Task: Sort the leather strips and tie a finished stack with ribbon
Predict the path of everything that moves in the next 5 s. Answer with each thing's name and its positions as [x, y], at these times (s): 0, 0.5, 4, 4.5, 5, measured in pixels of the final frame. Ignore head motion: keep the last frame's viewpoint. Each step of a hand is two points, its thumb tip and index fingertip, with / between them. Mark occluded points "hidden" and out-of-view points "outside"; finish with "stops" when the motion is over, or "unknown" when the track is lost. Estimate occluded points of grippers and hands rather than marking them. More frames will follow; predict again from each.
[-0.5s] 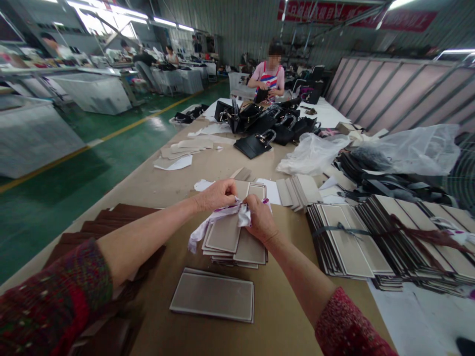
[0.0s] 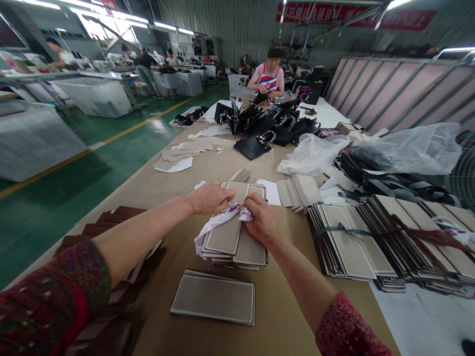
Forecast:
white and purple cloth ribbon: [240, 211] [239, 211] [365, 187] [371, 201] [367, 201]
tall stack of beige panels: [237, 228] [237, 228] [386, 225] [384, 236] [370, 232]
left hand: [224, 199]/[225, 202] [216, 198]/[217, 195] [380, 205]/[375, 208] [372, 210]/[382, 216] [361, 222]/[377, 224]
right hand: [243, 208]/[243, 212] [254, 213]/[252, 213] [458, 235]/[413, 236] unknown

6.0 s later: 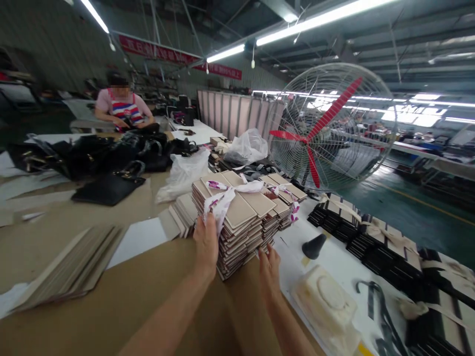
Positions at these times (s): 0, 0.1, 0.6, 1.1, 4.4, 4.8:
right hand: [263, 248]/[266, 243] [265, 260]/[267, 252] [252, 300]/[257, 282] outside/[203, 339] unknown

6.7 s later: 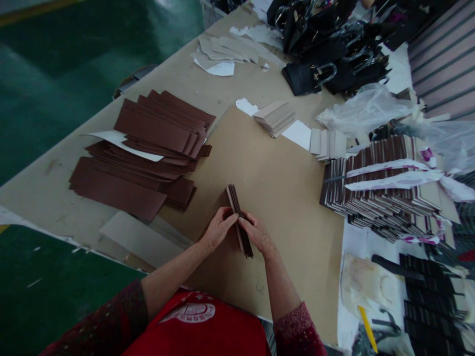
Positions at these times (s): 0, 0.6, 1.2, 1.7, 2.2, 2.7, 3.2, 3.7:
thin stack of beige panels: [239, 220] [238, 206] [248, 223] [263, 208] [278, 170] [272, 165] [278, 165] [278, 165]
left hand: [237, 213]/[235, 211] [239, 215]/[237, 212] [226, 276]/[224, 274] [231, 225]/[233, 213] [232, 222]/[234, 209] [230, 221]/[235, 207] [230, 224]/[233, 208] [168, 293]/[182, 286]
right hand: [240, 218]/[236, 209] [240, 226]/[244, 212] [257, 232]/[254, 219] [275, 213]/[271, 203] [294, 170]/[284, 162] [277, 171]/[278, 152] [251, 189]/[256, 175] [145, 207]/[155, 194]

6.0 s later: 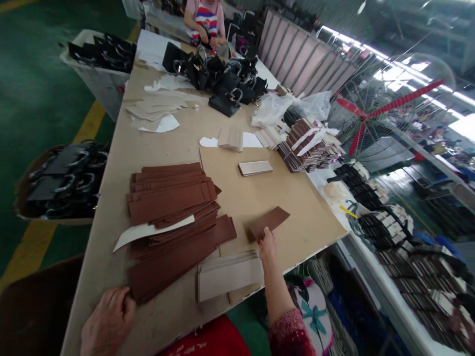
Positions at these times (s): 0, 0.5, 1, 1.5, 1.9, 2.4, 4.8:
short brown leather piece: [269, 222] [271, 221] [278, 219] [273, 221] stops
pile of long brown leather strips: [174, 223] [174, 223] [174, 223] [174, 223] [174, 223] [174, 223] [161, 206]
left hand: [130, 297]/[130, 289] [131, 294]/[131, 286] [124, 295]/[128, 289] [118, 292]/[124, 285] [110, 295]/[115, 287] [110, 298]/[114, 289] [101, 220]/[106, 210]
right hand: [269, 227]/[265, 224] [255, 228]/[267, 221] [251, 223]/[260, 214] [160, 286]/[175, 279] [161, 274]/[169, 271] [160, 272]/[167, 270] [165, 222]/[177, 218]

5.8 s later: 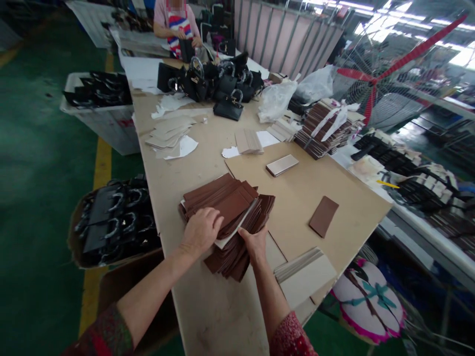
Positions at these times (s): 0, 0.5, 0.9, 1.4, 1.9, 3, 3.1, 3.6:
small bunch of brown leather strips: hidden hidden [213, 189] [229, 196] [237, 193] [246, 216] [248, 219] [249, 219]
left hand: [224, 221]/[220, 218] [222, 225]/[211, 210] [208, 204]/[201, 197] [209, 199]/[209, 193] [219, 204]/[222, 200] [227, 229]/[241, 218] stops

